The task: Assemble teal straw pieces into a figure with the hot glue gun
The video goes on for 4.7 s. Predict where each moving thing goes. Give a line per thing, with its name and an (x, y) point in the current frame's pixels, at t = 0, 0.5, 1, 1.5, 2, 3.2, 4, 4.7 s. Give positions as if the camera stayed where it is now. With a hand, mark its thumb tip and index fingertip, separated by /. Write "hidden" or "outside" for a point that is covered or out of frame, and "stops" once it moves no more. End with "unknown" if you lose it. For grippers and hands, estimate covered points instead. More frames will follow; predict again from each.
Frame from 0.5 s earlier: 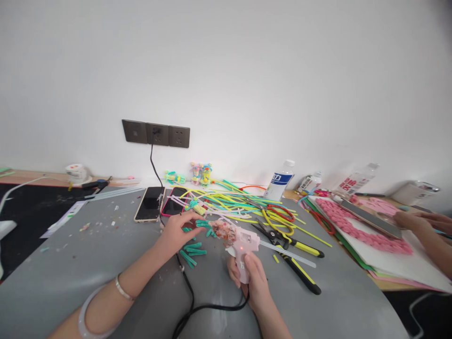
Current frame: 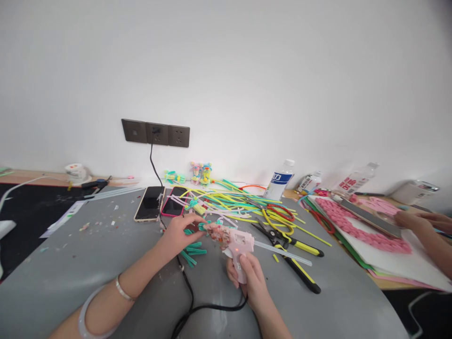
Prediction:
right hand: (240, 254)/(231, 268) (239, 252)/(225, 261) (239, 251)/(229, 265) (241, 249)/(227, 256) (242, 249)/(227, 253) (243, 250)/(228, 256) (243, 250)/(228, 258) (242, 252)/(228, 261)

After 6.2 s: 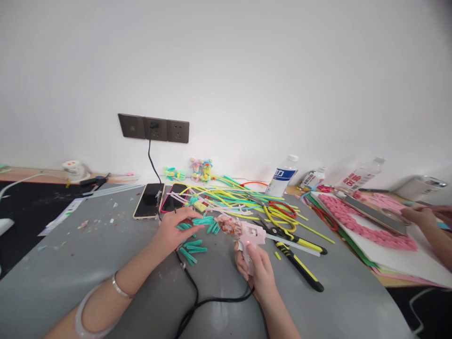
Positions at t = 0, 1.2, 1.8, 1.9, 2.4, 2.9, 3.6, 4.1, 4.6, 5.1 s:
pink hot glue gun: (248, 236) (244, 240) (247, 238) (247, 238) (247, 237) (247, 244) (247, 254) stops
teal straw figure: (203, 221) (202, 226) (203, 221) (202, 221) (203, 220) (200, 216) (199, 216) (195, 210) stops
left hand: (203, 225)/(202, 220) (205, 228)/(205, 224) (203, 225)/(203, 220) (203, 225)/(203, 220) (201, 225)/(202, 220) (199, 219)/(198, 215) (198, 219)/(197, 215) (194, 214)/(192, 210) (195, 215)/(194, 211) (196, 215)/(195, 212)
right hand: (247, 242)/(234, 252) (243, 248)/(235, 263) (244, 246)/(234, 258) stops

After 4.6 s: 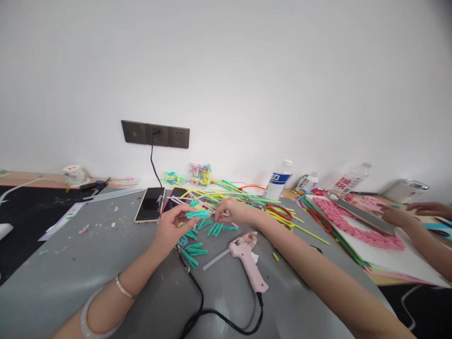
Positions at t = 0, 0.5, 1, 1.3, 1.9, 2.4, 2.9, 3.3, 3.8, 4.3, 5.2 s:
teal straw figure: (198, 215) (198, 216) (199, 215) (199, 216) (201, 218) (203, 220) (203, 220) (203, 220) (203, 221) (204, 225) (205, 230)
short folded teal straw piece: (213, 229) (214, 224) (225, 210) (236, 204) (240, 224) (243, 233) (234, 225) (233, 228) (228, 220) (215, 223) (209, 230)
left hand: (197, 217)/(196, 214) (198, 218)/(197, 215) (198, 219)/(196, 215) (199, 219)/(197, 216) (201, 221)/(199, 219) (202, 222)/(200, 219) (203, 223)/(201, 219) (203, 223)/(201, 220) (203, 225)/(201, 220) (207, 230)/(203, 224) (208, 236)/(206, 229)
right hand: (217, 221)/(217, 224) (219, 223)/(218, 223) (229, 208)/(229, 209) (237, 203)/(242, 204) (244, 218)/(243, 219) (244, 225)/(249, 233) (239, 224)/(237, 223) (237, 223)/(237, 225) (234, 217)/(233, 219) (224, 219)/(221, 226) (217, 229)/(212, 232)

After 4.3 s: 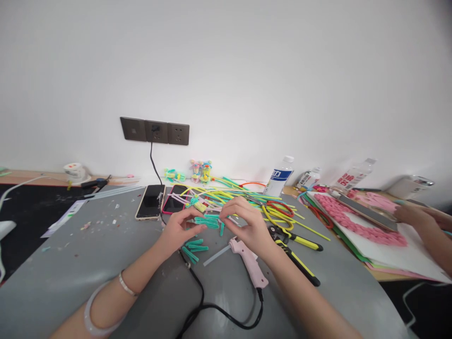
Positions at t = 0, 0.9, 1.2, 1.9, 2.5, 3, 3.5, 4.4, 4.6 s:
teal straw figure: (204, 221) (205, 226) (205, 225) (205, 225) (210, 230) (208, 228) (207, 225) (211, 235) (211, 235)
left hand: (207, 226)/(203, 220) (209, 232)/(206, 225) (209, 232)/(206, 226) (208, 231)/(207, 225) (209, 234)/(209, 228) (206, 233)/(207, 225) (202, 229)/(205, 222) (208, 239)/(208, 234) (208, 239)/(207, 234)
right hand: (224, 215)/(221, 222) (217, 225)/(212, 229) (218, 225)/(212, 229) (224, 225)/(213, 231) (216, 237)/(218, 218) (224, 231)/(229, 217) (327, 216)/(319, 210) (213, 234)/(211, 235) (215, 233)/(213, 234)

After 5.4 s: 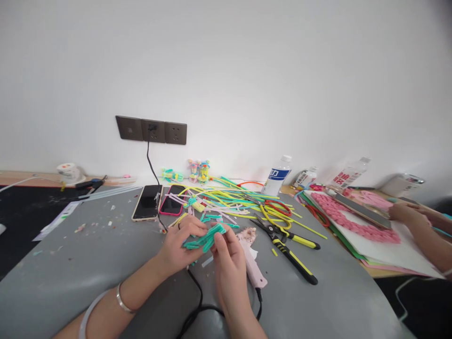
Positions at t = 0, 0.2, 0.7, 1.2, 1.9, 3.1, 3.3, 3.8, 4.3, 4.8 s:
left hand: (210, 243)/(207, 238) (215, 252)/(208, 237) (208, 237)/(206, 235) (208, 236)/(204, 235) (209, 235)/(210, 233) (208, 237)/(209, 238) stops
right hand: (216, 231)/(211, 232) (217, 230)/(213, 233) (218, 229)/(214, 229) (219, 230)/(214, 233) (217, 234)/(215, 227) (217, 237)/(215, 238) (217, 237)/(216, 239) stops

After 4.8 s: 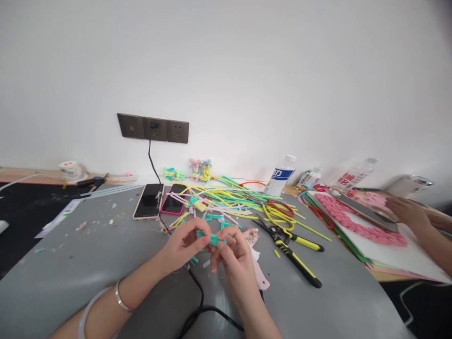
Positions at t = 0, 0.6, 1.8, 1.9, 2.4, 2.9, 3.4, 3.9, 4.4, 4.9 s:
pink hot glue gun: (258, 268) (258, 268) (258, 268) (258, 268) (258, 268) (258, 268) (258, 268) (258, 268) (248, 252) (256, 252)
teal straw figure: (213, 240) (215, 239) (214, 242) (214, 241) (214, 239) (218, 245) (218, 246) (203, 214) (206, 219) (205, 221)
left hand: (209, 238)/(208, 241) (208, 239)/(208, 240) (212, 244)/(213, 241) (212, 244)/(214, 239) (217, 242)/(216, 236) (218, 250)/(225, 243) (218, 249)/(224, 243) (207, 219)/(206, 216) stops
right hand: (218, 237)/(220, 242) (222, 241)/(223, 245) (223, 243)/(226, 248) (223, 244)/(225, 247) (222, 247)/(219, 245) (217, 248)/(217, 242) (217, 249)/(216, 240) (325, 259)/(310, 265) (243, 267)/(251, 252) (254, 266)/(256, 256)

